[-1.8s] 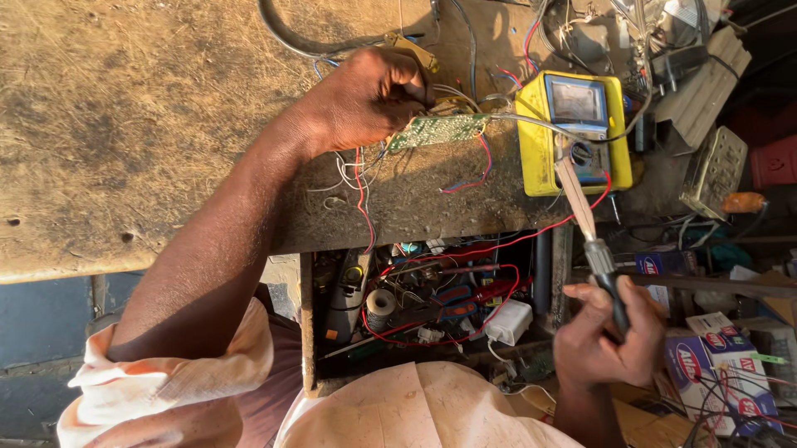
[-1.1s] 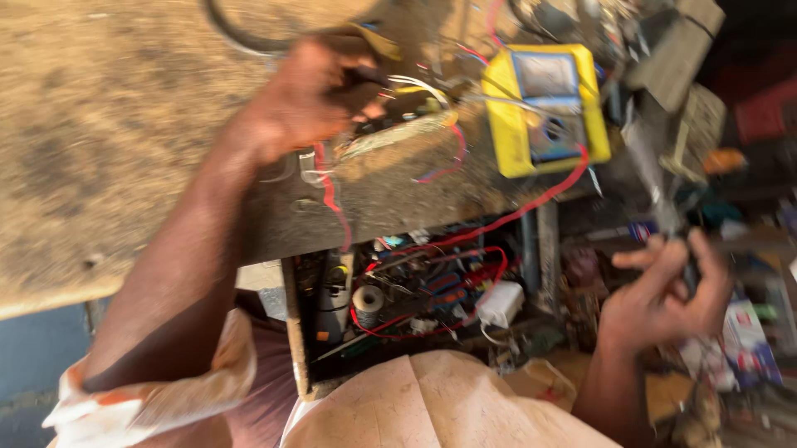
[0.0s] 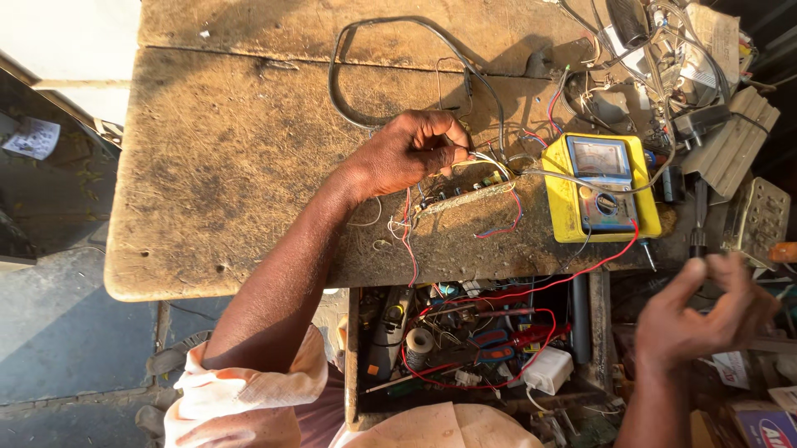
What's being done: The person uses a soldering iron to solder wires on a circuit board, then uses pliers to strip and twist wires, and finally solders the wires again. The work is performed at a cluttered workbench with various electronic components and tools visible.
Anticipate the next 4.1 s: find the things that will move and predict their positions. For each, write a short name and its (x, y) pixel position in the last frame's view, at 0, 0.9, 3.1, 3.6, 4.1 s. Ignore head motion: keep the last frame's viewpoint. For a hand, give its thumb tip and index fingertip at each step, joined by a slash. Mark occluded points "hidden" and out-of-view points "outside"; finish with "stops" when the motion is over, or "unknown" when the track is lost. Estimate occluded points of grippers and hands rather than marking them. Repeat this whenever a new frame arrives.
red and white wire with connector: (407, 234) (407, 234) (478, 209) (459, 357) (491, 386)
left hand: (462, 155)/(465, 154) (473, 169)/(473, 166) unknown
right hand: (696, 265)/(716, 253) (485, 175)/(496, 154) (535, 308)/(539, 267) (542, 344)/(544, 327) (511, 364)/(520, 348)

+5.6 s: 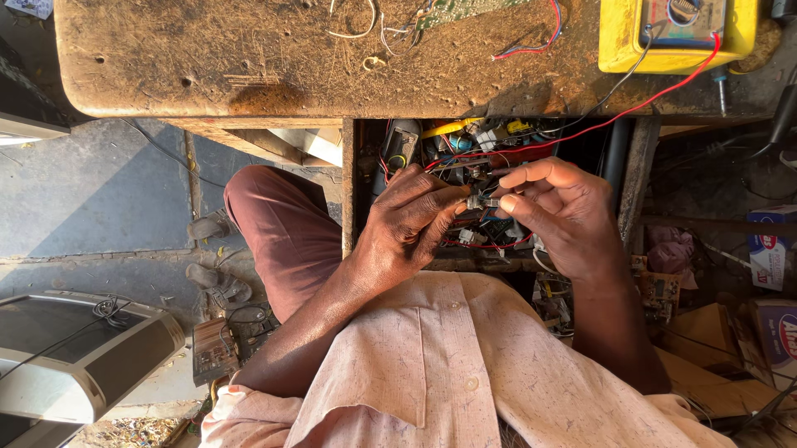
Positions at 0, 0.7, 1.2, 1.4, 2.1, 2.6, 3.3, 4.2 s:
red and white wire with connector: (467, 202) (470, 196) (467, 203) (452, 191) (444, 169) (450, 168) (457, 179) (480, 203)
pliers with blue and red handles: hidden hidden hidden hidden hidden (538, 200) (564, 214) (514, 213)
left hand: (462, 211)/(464, 194) (466, 210)/(467, 189) (454, 217)/(463, 199) (444, 199)/(441, 196) (437, 185)/(440, 180) (441, 181)/(457, 158) (455, 197)/(466, 172) (454, 241)/(470, 209)
right hand: (507, 201)/(508, 181) (486, 208)/(487, 183) (469, 213)/(476, 197) (495, 212)/(507, 177) (495, 230)/(486, 195) (542, 220)/(541, 188) (529, 230)/(540, 216) (487, 214)/(502, 183)

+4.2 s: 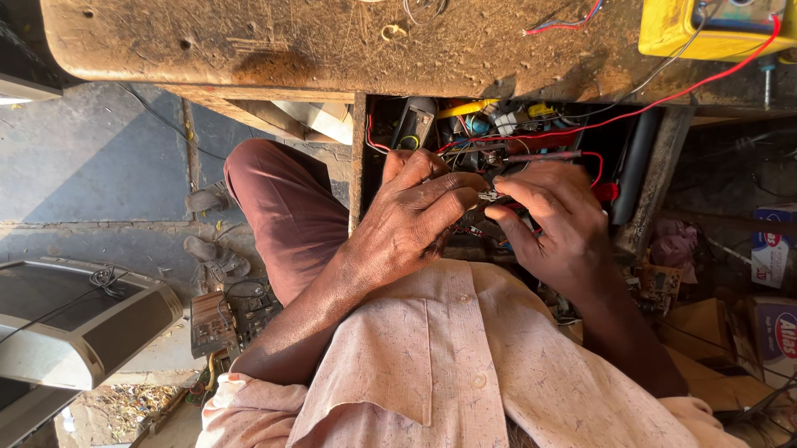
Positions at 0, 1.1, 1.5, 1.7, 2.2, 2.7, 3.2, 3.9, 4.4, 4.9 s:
red and white wire with connector: (482, 197) (487, 215) (414, 154) (418, 155) (421, 169) (419, 185) (465, 184) (462, 159) (491, 151) (482, 116)
pliers with blue and red handles: (517, 209) (517, 231) (524, 251) (521, 237) (510, 248) (513, 249) (541, 232) (543, 188) (485, 241) (499, 226)
left hand: (453, 234)/(472, 203) (464, 241)/(493, 201) (464, 258)/(495, 219) (473, 247)/(499, 210) (480, 270)/(496, 252) (481, 270)/(498, 255) (456, 195)/(474, 168) (459, 178)/(457, 138) (489, 173)/(472, 151) (481, 148)/(460, 140)
right hand: (489, 209)/(507, 177) (493, 224)/(502, 205) (506, 241)/(521, 237) (503, 236)/(515, 223) (502, 273)/(529, 270) (510, 272)/(523, 269) (545, 193)/(550, 178) (571, 212)/(574, 199) (476, 258)/(475, 227) (511, 259)/(503, 230)

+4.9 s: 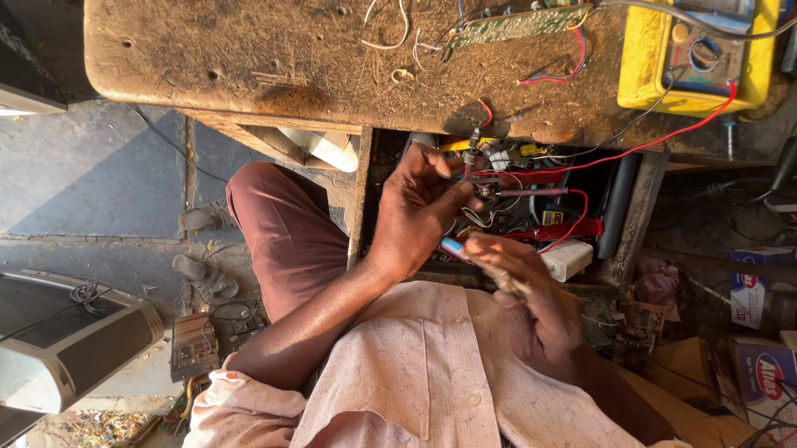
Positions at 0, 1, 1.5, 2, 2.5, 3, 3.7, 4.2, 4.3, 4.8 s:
red and white wire with connector: (470, 159) (527, 87) (521, 86) (523, 87) (523, 83) (527, 82) (525, 94) stops
pliers with blue and red handles: (483, 261) (547, 135) (546, 130) (544, 129) (548, 130) (557, 175) (551, 134) stops
left hand: (468, 188)/(449, 180) (514, 102)/(540, 75) (512, 103)/(539, 71) (515, 105)/(542, 73) (516, 100)/(541, 70) (518, 103)/(543, 73) (515, 116)/(542, 83) (516, 115)/(545, 84) (514, 116)/(544, 83) (515, 111)/(546, 74)
right hand: (494, 292)/(486, 265) (538, 145)/(528, 137) (535, 141)/(528, 127) (532, 138)/(516, 135) (535, 140)/(520, 141) (541, 183)/(536, 159) (536, 144)/(540, 137) (533, 141)/(538, 139) (532, 142)/(537, 140) (531, 149)/(535, 150)

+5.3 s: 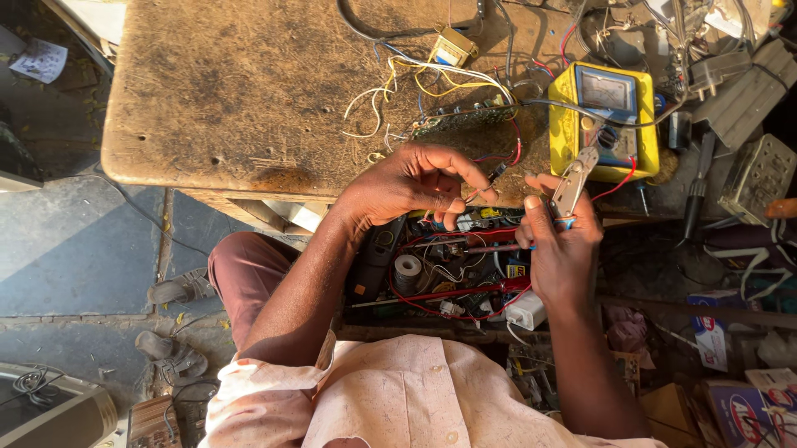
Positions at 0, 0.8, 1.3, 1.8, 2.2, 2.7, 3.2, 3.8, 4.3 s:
red and white wire with connector: (483, 187) (461, 166) (422, 240) (470, 226) (434, 215) (413, 211) (396, 219) (415, 200) (420, 209)
pliers with blue and red handles: (569, 193) (515, 180) (515, 180) (515, 180) (515, 180) (515, 180) (515, 180) (503, 168) (546, 233)
left hand: (467, 209)/(485, 188) (459, 179)/(463, 151) (410, 207)/(407, 193) (5, 214)/(7, 198) (451, 232)/(460, 223) (350, 148)/(369, 147) (310, 145)/(332, 140) (420, 204)/(424, 220) (425, 211)/(434, 219)
right hand: (530, 199)/(533, 180) (457, 220)/(472, 178) (449, 262)/(442, 253) (493, 251)/(489, 238) (463, 251)/(462, 234) (480, 266)/(466, 254) (462, 271)/(459, 263) (500, 194)/(516, 159) (566, 235)/(536, 216)

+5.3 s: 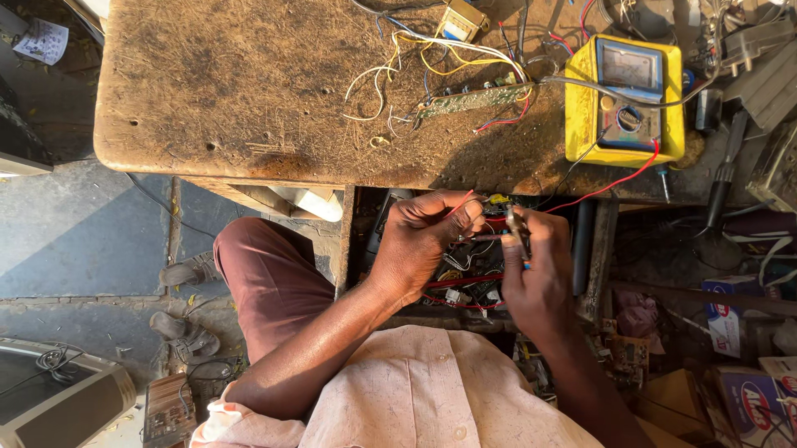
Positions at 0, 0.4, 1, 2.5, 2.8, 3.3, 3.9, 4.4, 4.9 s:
red and white wire with connector: (458, 207) (464, 211) (464, 213) (459, 197) (464, 187) (481, 199) (495, 215) stops
pliers with blue and red handles: (518, 236) (506, 232) (501, 234) (521, 248) (530, 233) (533, 227) (522, 236) (516, 235) (512, 232)
left hand: (474, 211)/(481, 202) (476, 218)/(488, 205) (478, 220)/(487, 207) (469, 205)/(464, 205) (462, 202)/(467, 196) (474, 213)/(485, 204) (484, 225)/(496, 210) stops
right hand: (508, 236)/(519, 211) (499, 232)/(510, 208) (498, 235)/(506, 223) (518, 234)/(501, 237) (507, 243)/(507, 229) (509, 242)/(518, 226) (514, 232)/(525, 210) (512, 234)/(521, 218) (514, 236)/(520, 228)

